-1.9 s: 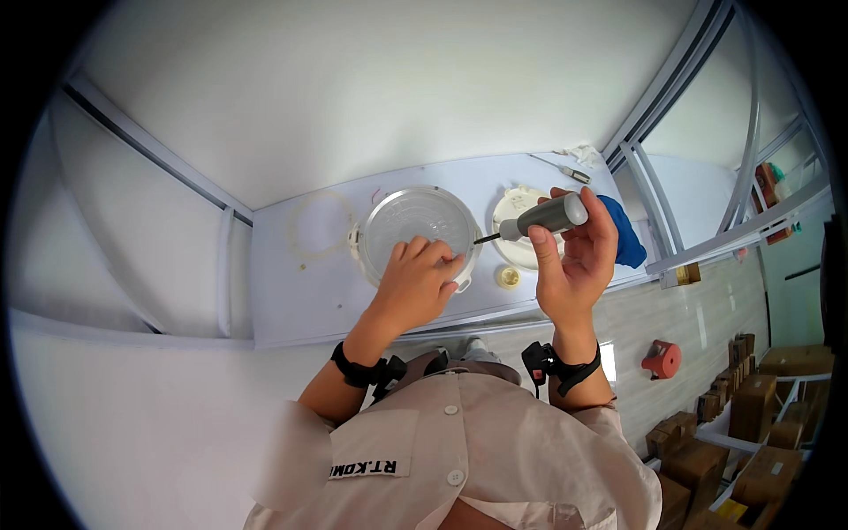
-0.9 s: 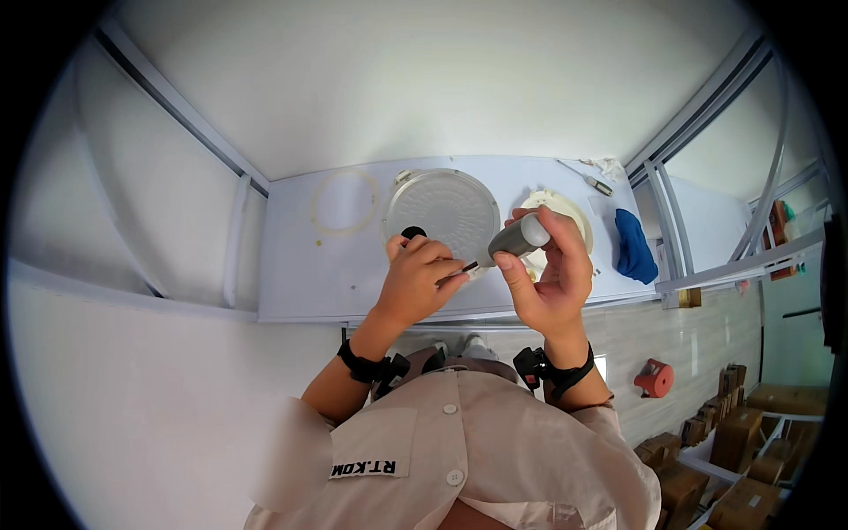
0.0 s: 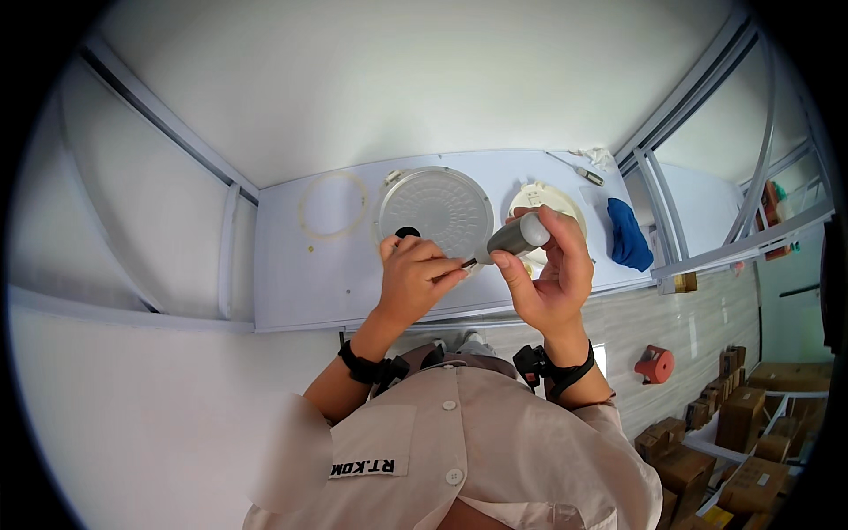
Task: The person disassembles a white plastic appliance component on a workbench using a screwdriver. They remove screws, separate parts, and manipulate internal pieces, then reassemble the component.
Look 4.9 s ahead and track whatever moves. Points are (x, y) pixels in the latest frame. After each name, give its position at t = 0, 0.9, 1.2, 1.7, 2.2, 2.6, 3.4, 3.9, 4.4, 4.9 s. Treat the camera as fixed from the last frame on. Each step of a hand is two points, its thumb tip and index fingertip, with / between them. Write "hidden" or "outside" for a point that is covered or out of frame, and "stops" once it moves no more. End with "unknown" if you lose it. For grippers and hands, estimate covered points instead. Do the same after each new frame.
gray-handled screwdriver: (510, 240) (497, 241) (498, 241) (486, 242) (497, 245) (500, 244) (493, 241) (500, 244) stops
right hand: (491, 256)/(533, 209) (477, 264)/(511, 212) (482, 268)/(505, 213) (475, 260)/(483, 211) (486, 260)/(498, 212) (494, 260)/(506, 213) (493, 251)/(507, 203) (491, 256)/(511, 211) (501, 252)/(512, 210) (504, 252)/(508, 219)

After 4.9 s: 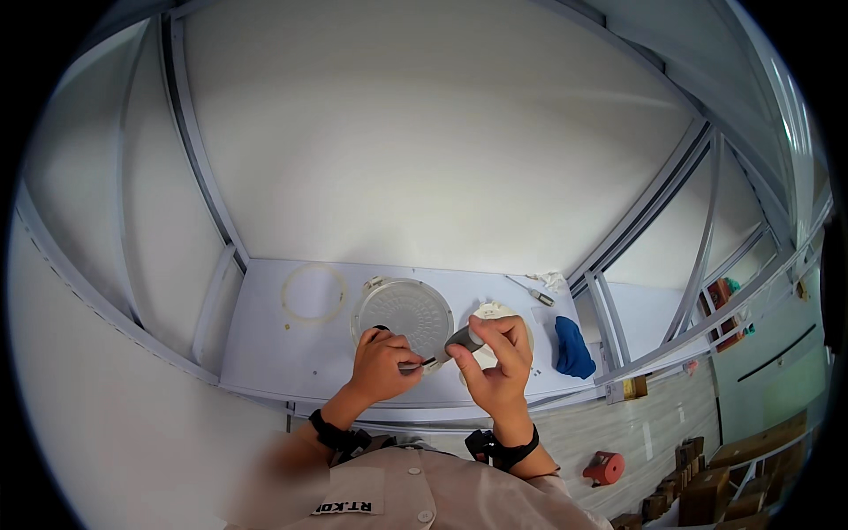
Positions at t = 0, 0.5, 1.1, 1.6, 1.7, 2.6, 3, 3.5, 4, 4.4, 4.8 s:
gray-handled screwdriver: (462, 341) (457, 344) (459, 335) (462, 330) (464, 339) (466, 335) (467, 337) (507, 332) (519, 336) (506, 331) (485, 322)
left hand: (417, 369)/(418, 365) (420, 369)/(418, 365) (423, 370)/(417, 365) (421, 371)/(418, 365) (422, 370)/(419, 364) (422, 368)/(417, 365) (422, 366)/(414, 364) (419, 365)/(420, 360) (420, 371)/(421, 363) (401, 377)/(406, 371) (370, 374)/(379, 367)
right hand: (463, 349)/(468, 322) (452, 355)/(464, 320) (453, 352)/(469, 309) (443, 349)/(476, 294) (448, 356)/(472, 302) (451, 346)/(485, 297) (454, 352)/(491, 302) (490, 343)/(538, 308) (501, 344)/(550, 314) (487, 339)/(533, 308) (466, 330)/(513, 296)

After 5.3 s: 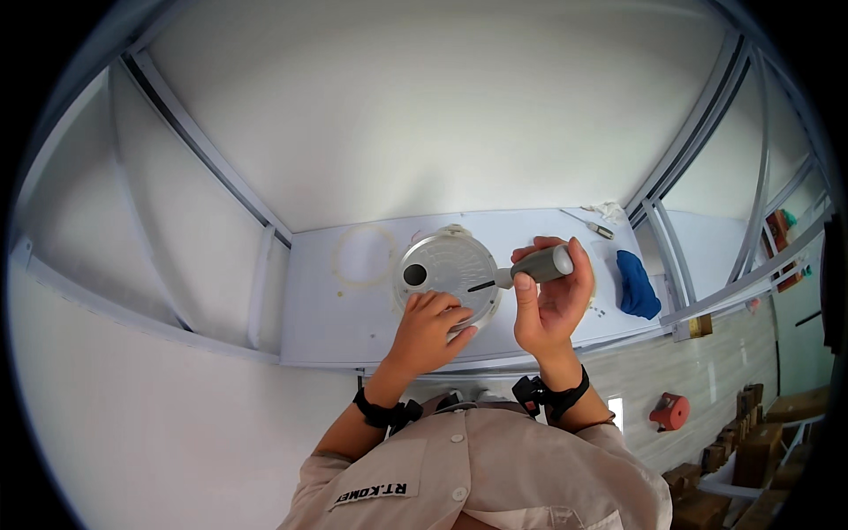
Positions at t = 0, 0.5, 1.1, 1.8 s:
gray-handled screwdriver: (535, 266) (560, 258) (536, 258) (530, 270)
left hand: (470, 331)/(469, 316) (491, 313)/(481, 307) stops
right hand: (517, 277)/(567, 236) (541, 272)/(583, 229) (521, 273)/(544, 226) (506, 288)/(531, 244)

